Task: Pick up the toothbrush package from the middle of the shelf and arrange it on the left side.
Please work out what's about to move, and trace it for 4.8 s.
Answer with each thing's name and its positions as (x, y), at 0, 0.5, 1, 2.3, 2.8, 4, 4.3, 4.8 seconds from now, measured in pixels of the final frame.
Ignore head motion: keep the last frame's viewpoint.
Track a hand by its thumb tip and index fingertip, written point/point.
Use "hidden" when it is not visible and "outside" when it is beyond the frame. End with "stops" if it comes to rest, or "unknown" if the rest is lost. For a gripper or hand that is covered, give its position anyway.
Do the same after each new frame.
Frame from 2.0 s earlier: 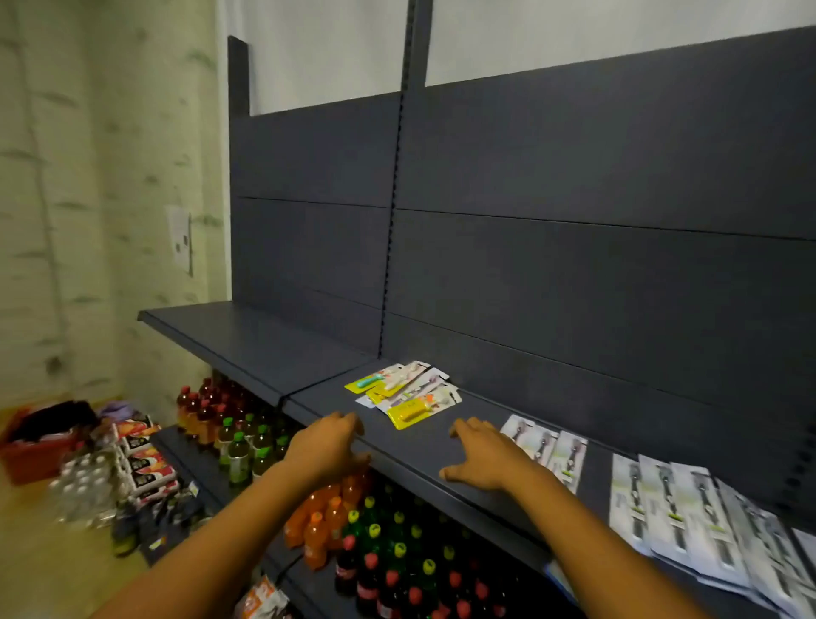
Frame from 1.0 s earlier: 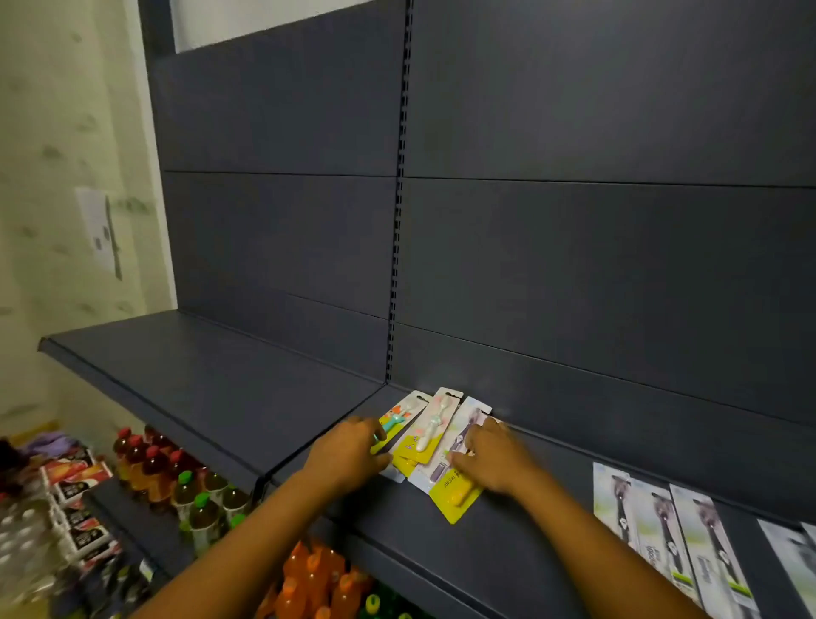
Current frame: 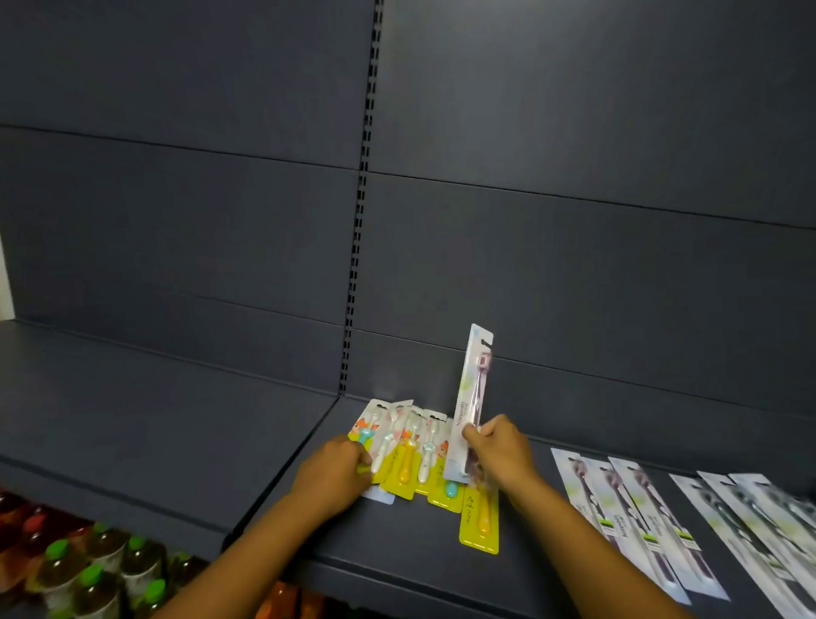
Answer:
pink toothbrush in white package: (469, 402) (483, 396) (467, 399) (527, 390) (703, 433) (659, 502) stops
white-green toothbrush in yellow package: (386, 440) (386, 440) (387, 439) (445, 394) (587, 429) (643, 446) (764, 468) outside
left hand: (370, 468)/(369, 461) (385, 454)/(375, 439) (398, 468)/(375, 452) (473, 450)/(456, 390) (634, 487)/(626, 439) (684, 490)/(673, 443) outside/(798, 471) outside
right hand: (465, 424)/(477, 444) (490, 421)/(507, 411) (473, 420)/(491, 408) (541, 434)/(548, 398) (734, 492)/(740, 458) (722, 524)/(721, 500) outside outside

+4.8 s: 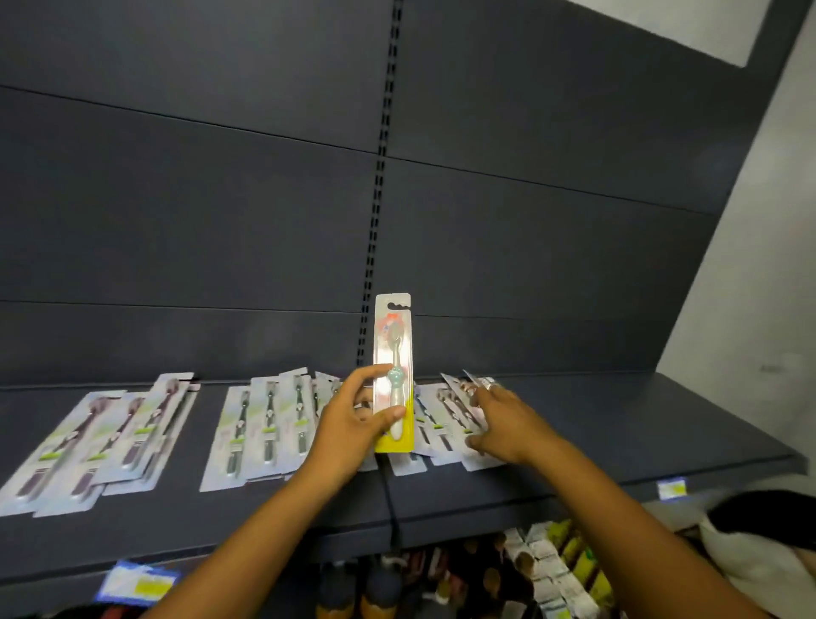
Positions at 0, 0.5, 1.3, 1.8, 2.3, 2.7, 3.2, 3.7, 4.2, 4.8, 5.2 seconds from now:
white-green toothbrush in yellow package: (394, 373) (504, 350) (579, 401) (581, 407) stops
left hand: (403, 409)/(395, 368) (512, 376)/(503, 347) (598, 420)/(575, 394) (606, 426)/(569, 403) (564, 408)/(545, 384) (422, 468)/(390, 434) outside outside outside outside outside
right hand: (464, 437)/(470, 393) (549, 403)/(552, 372) (614, 379)/(607, 356) (641, 395)/(630, 372) (607, 415)/(589, 384) (486, 452)/(465, 406) (132, 602)/(123, 517) outside outside outside outside

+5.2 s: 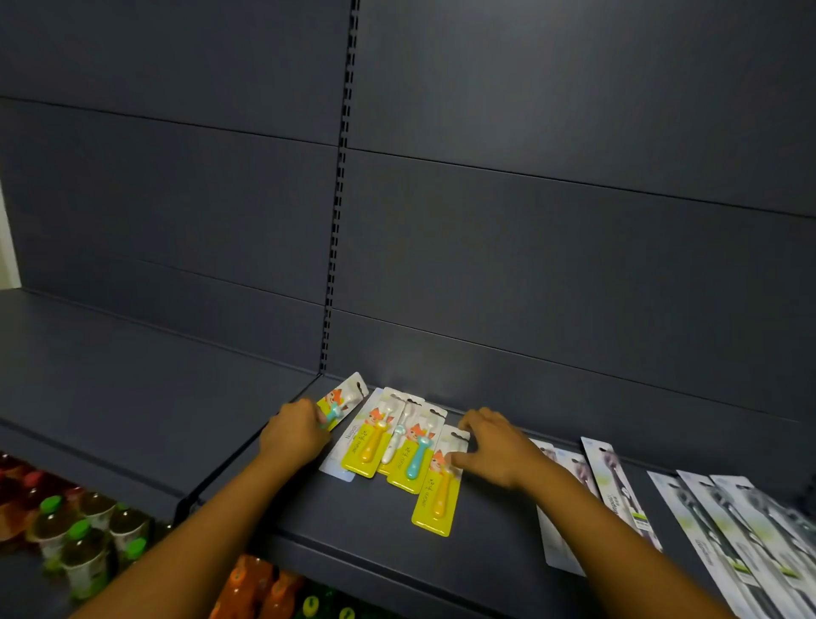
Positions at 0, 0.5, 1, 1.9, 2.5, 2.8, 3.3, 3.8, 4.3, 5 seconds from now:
teal toothbrush in yellow fox package: (337, 405) (344, 378) (323, 366) (427, 372) (767, 456) outside outside outside outside outside
teal toothbrush in yellow fox package: (418, 448) (418, 448) (411, 449) (490, 390) outside outside outside outside outside outside
left hand: (325, 429)/(318, 421) (353, 434)/(334, 382) (340, 424)/(316, 366) (422, 425)/(420, 369) (793, 539)/(773, 460) outside outside outside outside outside
right hand: (445, 452)/(457, 424) (424, 452)/(436, 440) (402, 450)/(422, 451) (509, 432)/(506, 397) outside outside outside outside outside outside

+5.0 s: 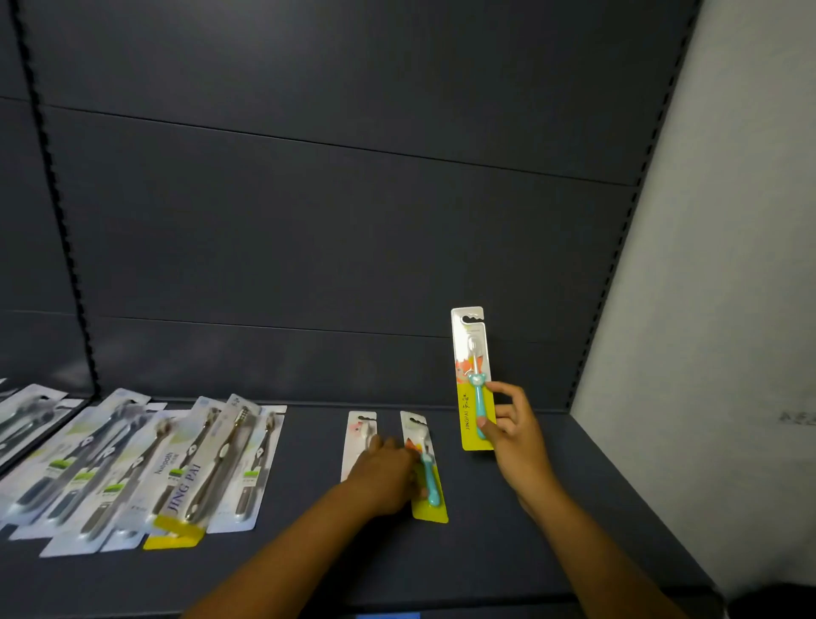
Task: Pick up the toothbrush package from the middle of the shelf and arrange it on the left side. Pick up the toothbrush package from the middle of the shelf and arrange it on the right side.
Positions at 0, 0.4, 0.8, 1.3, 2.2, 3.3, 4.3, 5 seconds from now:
teal toothbrush in yellow fox package: (473, 378) (485, 405) (474, 459) (474, 477) hidden hidden hidden hidden
left hand: (424, 483)/(418, 453) (418, 469)/(411, 451) (396, 447)/(381, 409) (388, 466)/(378, 429) outside unknown
right hand: (476, 414)/(485, 384) (489, 436)/(494, 408) (477, 472)/(477, 454) (474, 489)/(488, 479) outside outside outside outside

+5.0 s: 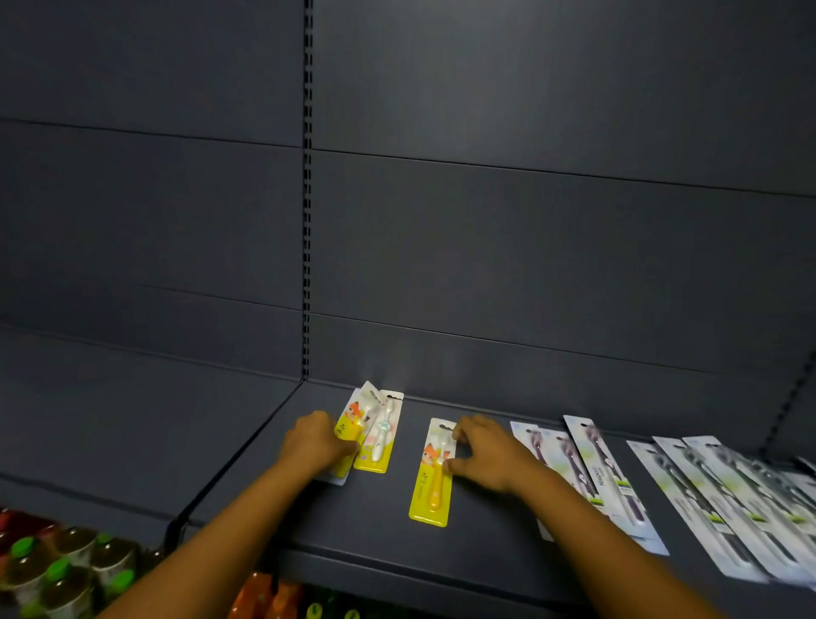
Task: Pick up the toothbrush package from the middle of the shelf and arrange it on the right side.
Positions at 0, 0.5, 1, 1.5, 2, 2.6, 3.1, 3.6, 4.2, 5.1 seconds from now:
yellow toothbrush in yellow fox package: (353, 426) (342, 373) (341, 368) (347, 380) (514, 396) outside outside outside outside outside
yellow toothbrush in yellow fox package: (435, 471) (435, 472) (434, 464) (442, 421) (604, 416) outside outside outside outside outside
left hand: (356, 442)/(331, 443) (351, 420)/(333, 403) (349, 420)/(334, 393) (353, 432)/(340, 404) (522, 459)/(505, 425) outside outside outside outside outside
right hand: (441, 460)/(453, 437) (423, 468)/(447, 459) (430, 460)/(448, 457) (456, 434)/(456, 418) (609, 459)/(626, 421) outside outside outside outside outside

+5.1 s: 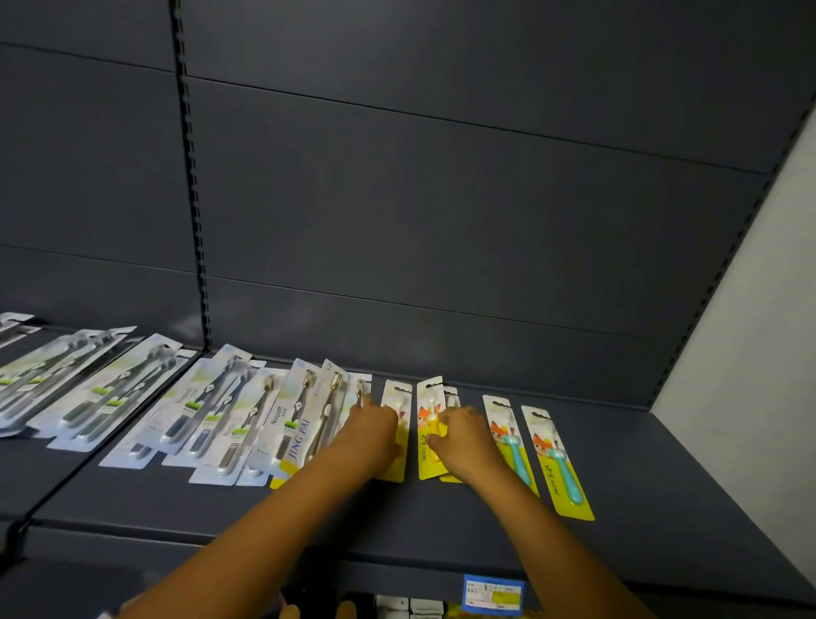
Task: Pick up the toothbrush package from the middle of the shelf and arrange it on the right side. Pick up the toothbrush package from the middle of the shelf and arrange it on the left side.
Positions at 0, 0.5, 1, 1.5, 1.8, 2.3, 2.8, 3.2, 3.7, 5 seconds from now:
yellow toothbrush in yellow fox package: (432, 428) (424, 432) (423, 463) (423, 463) hidden hidden hidden hidden hidden hidden
left hand: (399, 438)/(384, 419) (405, 444)/(375, 433) (302, 428)/(297, 387) outside outside outside outside outside outside outside
right hand: (429, 432)/(439, 424) (425, 431)/(440, 431) (372, 439)/(382, 385) (87, 518)/(124, 436) outside outside outside outside outside outside

